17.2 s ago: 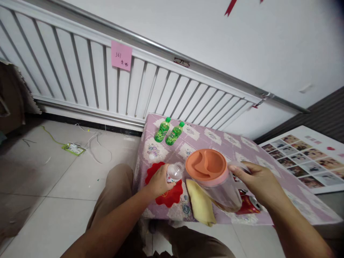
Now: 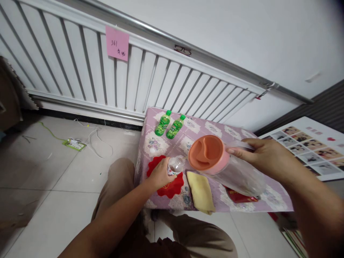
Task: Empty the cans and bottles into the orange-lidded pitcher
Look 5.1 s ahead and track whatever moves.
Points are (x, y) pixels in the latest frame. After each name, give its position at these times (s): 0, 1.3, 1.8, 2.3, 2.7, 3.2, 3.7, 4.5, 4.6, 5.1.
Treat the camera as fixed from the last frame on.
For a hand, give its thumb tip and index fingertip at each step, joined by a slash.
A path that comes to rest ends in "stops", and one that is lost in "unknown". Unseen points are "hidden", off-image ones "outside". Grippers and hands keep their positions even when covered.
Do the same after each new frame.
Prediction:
orange-lidded clear pitcher: hidden (223, 165) (216, 167) (210, 169) (213, 168) (206, 148) (198, 149) stops
left hand: (176, 175)/(174, 161) (176, 175)/(173, 161) (175, 175)/(174, 161) (174, 176)/(174, 160) (175, 176)/(175, 161) (176, 177)/(175, 161) (177, 177)/(174, 161) (179, 179)/(177, 160) (178, 179)/(176, 159) (154, 153)/(155, 145)

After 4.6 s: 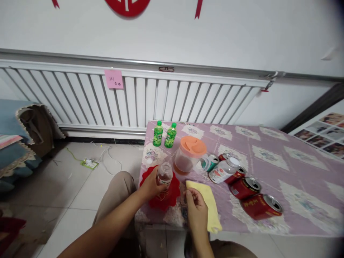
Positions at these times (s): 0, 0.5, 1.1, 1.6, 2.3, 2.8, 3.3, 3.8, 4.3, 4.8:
white bottle cap: (154, 163) (149, 161) (146, 160) (161, 207) (187, 178) (174, 165) (173, 168) stops
left hand: (167, 187)/(165, 167) (146, 163)/(148, 155) (148, 163)/(148, 158) (159, 210)/(161, 197) (156, 188)/(153, 167) (166, 179)/(163, 162) stops
right hand: (187, 190)/(186, 190) (183, 199)/(181, 200) (173, 206)/(171, 206) (161, 205)/(158, 199) (172, 178)/(177, 171) (167, 166)/(159, 159) (168, 168)/(157, 164) (161, 166)/(167, 164) (164, 167)/(162, 155) (164, 165)/(169, 153)

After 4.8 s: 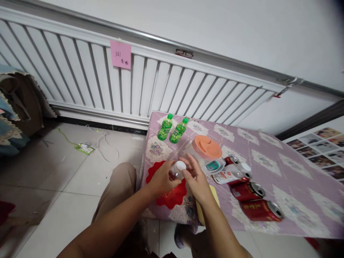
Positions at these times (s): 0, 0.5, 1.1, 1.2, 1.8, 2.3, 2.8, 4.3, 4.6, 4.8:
yellow cloth: (207, 203) (207, 203) (207, 203) (207, 203) (204, 198) (211, 185) (176, 166) (195, 177) (176, 167) (181, 170)
right hand: (183, 168)/(186, 153) (195, 167)/(189, 158) (180, 169)/(182, 159) (180, 170)/(182, 161) (199, 199)/(206, 188) (214, 193)/(212, 177) (182, 175)/(177, 159) (197, 182)/(203, 166) (177, 179)/(178, 162) (183, 176)/(185, 161)

